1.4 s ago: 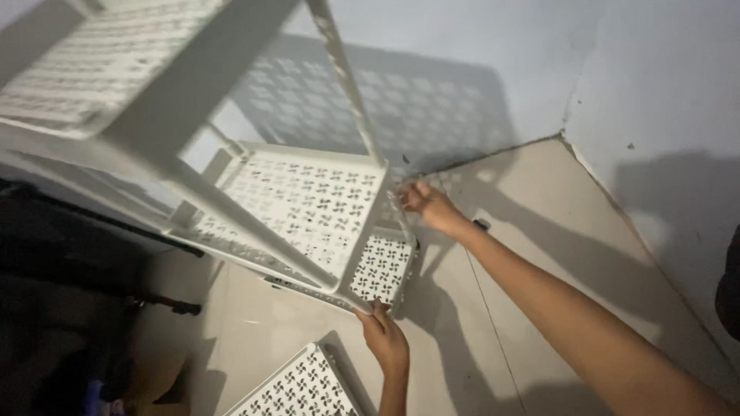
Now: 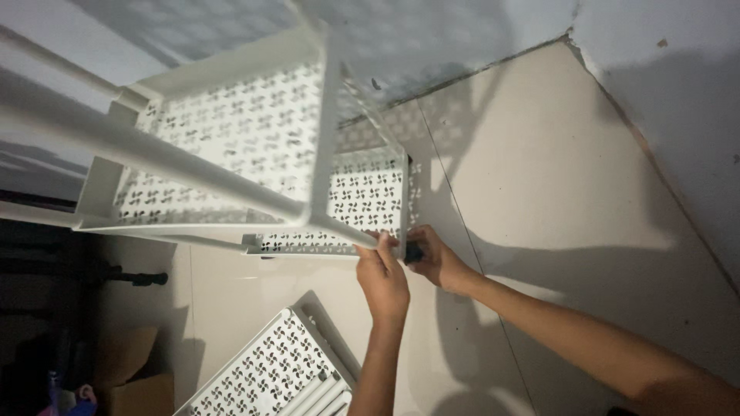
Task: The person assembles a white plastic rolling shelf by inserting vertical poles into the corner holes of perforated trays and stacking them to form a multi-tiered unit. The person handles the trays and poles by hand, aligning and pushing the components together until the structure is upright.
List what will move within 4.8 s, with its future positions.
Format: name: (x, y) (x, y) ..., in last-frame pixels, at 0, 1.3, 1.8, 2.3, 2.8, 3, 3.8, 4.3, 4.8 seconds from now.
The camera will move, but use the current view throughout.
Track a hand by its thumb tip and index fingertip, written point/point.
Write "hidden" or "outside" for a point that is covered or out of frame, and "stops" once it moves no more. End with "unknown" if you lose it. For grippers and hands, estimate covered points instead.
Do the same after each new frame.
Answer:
white three-tier rolling shelf: (249, 156) (411, 78) (400, 41) (364, 16) (359, 27) (352, 27) (367, 24) stops
white plastic pole: hidden hidden hidden hidden hidden hidden (296, 337) (232, 286) hidden
left hand: (385, 236)/(386, 237) (394, 236)/(387, 224) (328, 173)/(326, 165) (324, 201)/(317, 191) (256, 172)/(260, 170) (276, 190)/(263, 173) (249, 349)/(238, 347) (221, 307)/(236, 300) outside
right hand: (411, 264)/(408, 240) (475, 126)/(469, 109) (358, 206)/(413, 133) (398, 69)/(389, 53) (351, 133)/(355, 126) (342, 139)/(336, 120) (336, 317)/(324, 301) (254, 255)/(242, 245) unknown

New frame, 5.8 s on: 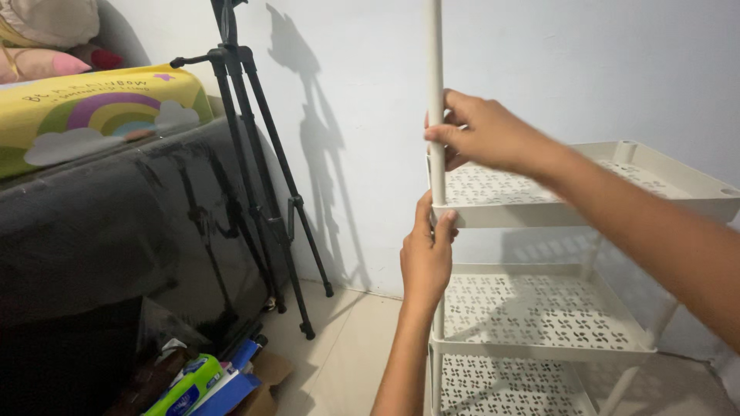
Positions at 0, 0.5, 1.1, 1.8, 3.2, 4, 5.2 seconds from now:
white plastic pole: (436, 98) (436, 98) (445, 83) (502, 103) (435, 85) (434, 77) hidden
left hand: (451, 213)/(437, 191) (447, 214)/(428, 186) (452, 220)/(432, 195) (452, 212)/(440, 188) (449, 210)/(434, 190) (445, 206)/(429, 187) (412, 332)/(418, 309)
right hand: (430, 127)/(433, 129) (427, 141)/(430, 138) (429, 178)/(436, 164) (523, 68)/(512, 71) (423, 163)/(419, 154) (427, 168)/(438, 167) unknown

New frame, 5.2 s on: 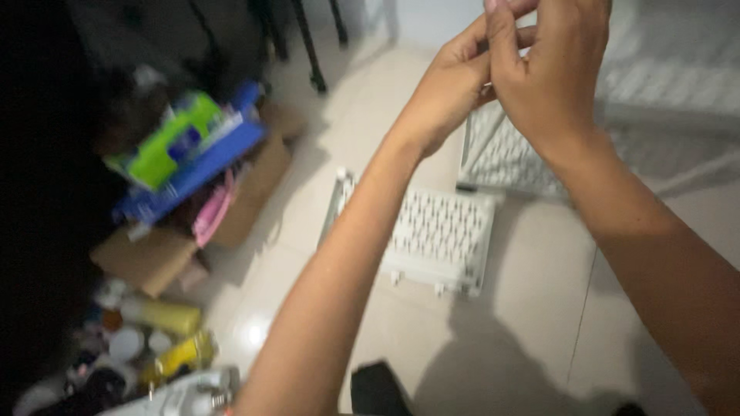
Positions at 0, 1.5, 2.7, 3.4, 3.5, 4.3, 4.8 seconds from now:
white three-tier rolling shelf: (642, 81) (642, 81) (642, 81) (596, 48) (633, 52) (656, 40) (688, 16)

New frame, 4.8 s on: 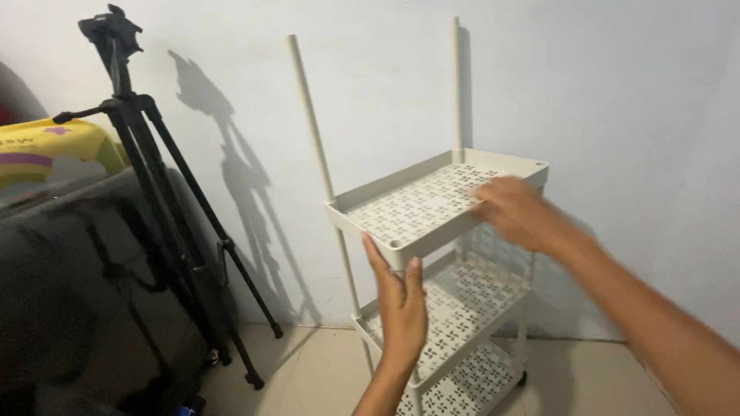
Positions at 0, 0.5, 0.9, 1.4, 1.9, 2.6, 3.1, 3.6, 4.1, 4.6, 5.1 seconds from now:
white three-tier rolling shelf: (445, 300) (452, 320) (444, 297) (480, 312) stops
white plastic pole: hidden hidden hidden outside outside outside outside (424, 355) (495, 160) (380, 90) (325, 100)
white plastic pole: hidden hidden hidden outside outside outside outside (375, 330) (355, 283) (348, 280) (345, 275)
left hand: (418, 254)/(360, 230) (342, 234)/(329, 215) (357, 263)/(357, 256) (360, 378)/(359, 365) outside outside outside (381, 324)/(408, 322) (342, 211)/(347, 209) (351, 217)/(353, 204) (355, 215)/(358, 216)
right hand: (456, 215)/(458, 193) (438, 242)/(463, 238) (427, 228)/(433, 200) outside/(350, 408) outside outside outside (401, 358)/(414, 370) (457, 178)/(454, 164) (377, 127)/(379, 136) (337, 142)/(316, 117)

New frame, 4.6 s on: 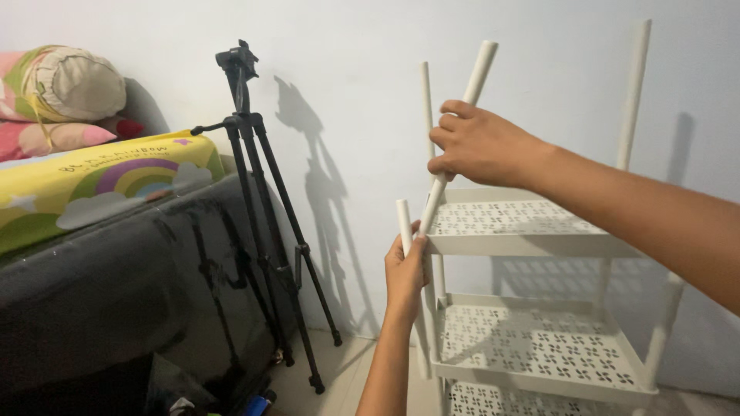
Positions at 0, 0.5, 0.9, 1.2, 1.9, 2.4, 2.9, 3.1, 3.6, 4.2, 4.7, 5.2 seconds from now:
white plastic pole: (456, 141) (416, 148) (420, 149) (421, 148) (408, 157) stops
white plastic pole: (414, 289) (412, 285) (413, 289) (414, 290) (479, 220) (716, 142) (714, 152) (702, 151) (687, 142) (694, 143) (692, 142) (662, 158)
left hand: (421, 236)/(422, 226) (424, 235)/(425, 237) (425, 240)/(423, 237) (425, 238)/(423, 235) (469, 170)/(476, 177) (638, 282)/(599, 271) (647, 285)/(600, 274) (657, 292)/(598, 279) (673, 294)/(612, 281) (674, 293)/(612, 281) (640, 281)/(592, 268) (500, 249)/(482, 205)
right hand: (450, 167)/(451, 174) (418, 177)/(405, 159) (413, 206)/(418, 201) (413, 207)/(418, 201) (502, 255)/(493, 251) (680, 182)/(675, 187) (690, 194)/(685, 197) (667, 213)/(683, 211) (661, 215)/(661, 208) (656, 220)/(653, 210) (658, 228)/(659, 217) (628, 230)/(666, 190)

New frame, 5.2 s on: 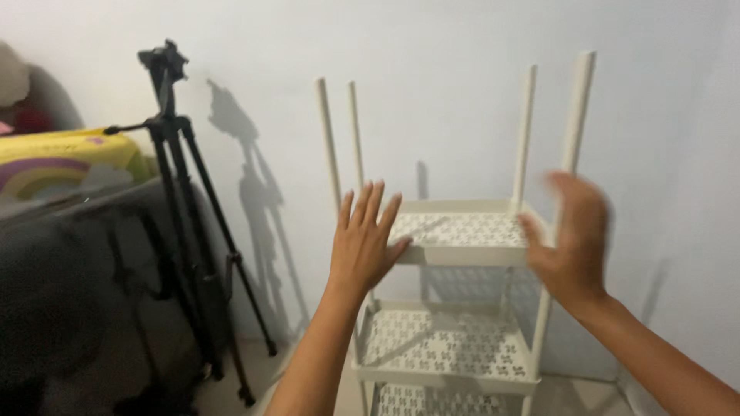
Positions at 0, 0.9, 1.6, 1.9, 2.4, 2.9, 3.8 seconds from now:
white perforated tray: hidden outside outside outside (204, 377) (282, 119) (434, 132)
left hand: (414, 244)/(397, 202) outside outside outside outside (122, 127)/(125, 127) (325, 151)/(328, 141)
right hand: (517, 222)/(545, 185) outside outside outside (340, 331)/(341, 342) (434, 119)/(431, 142) (548, 128)/(546, 156)

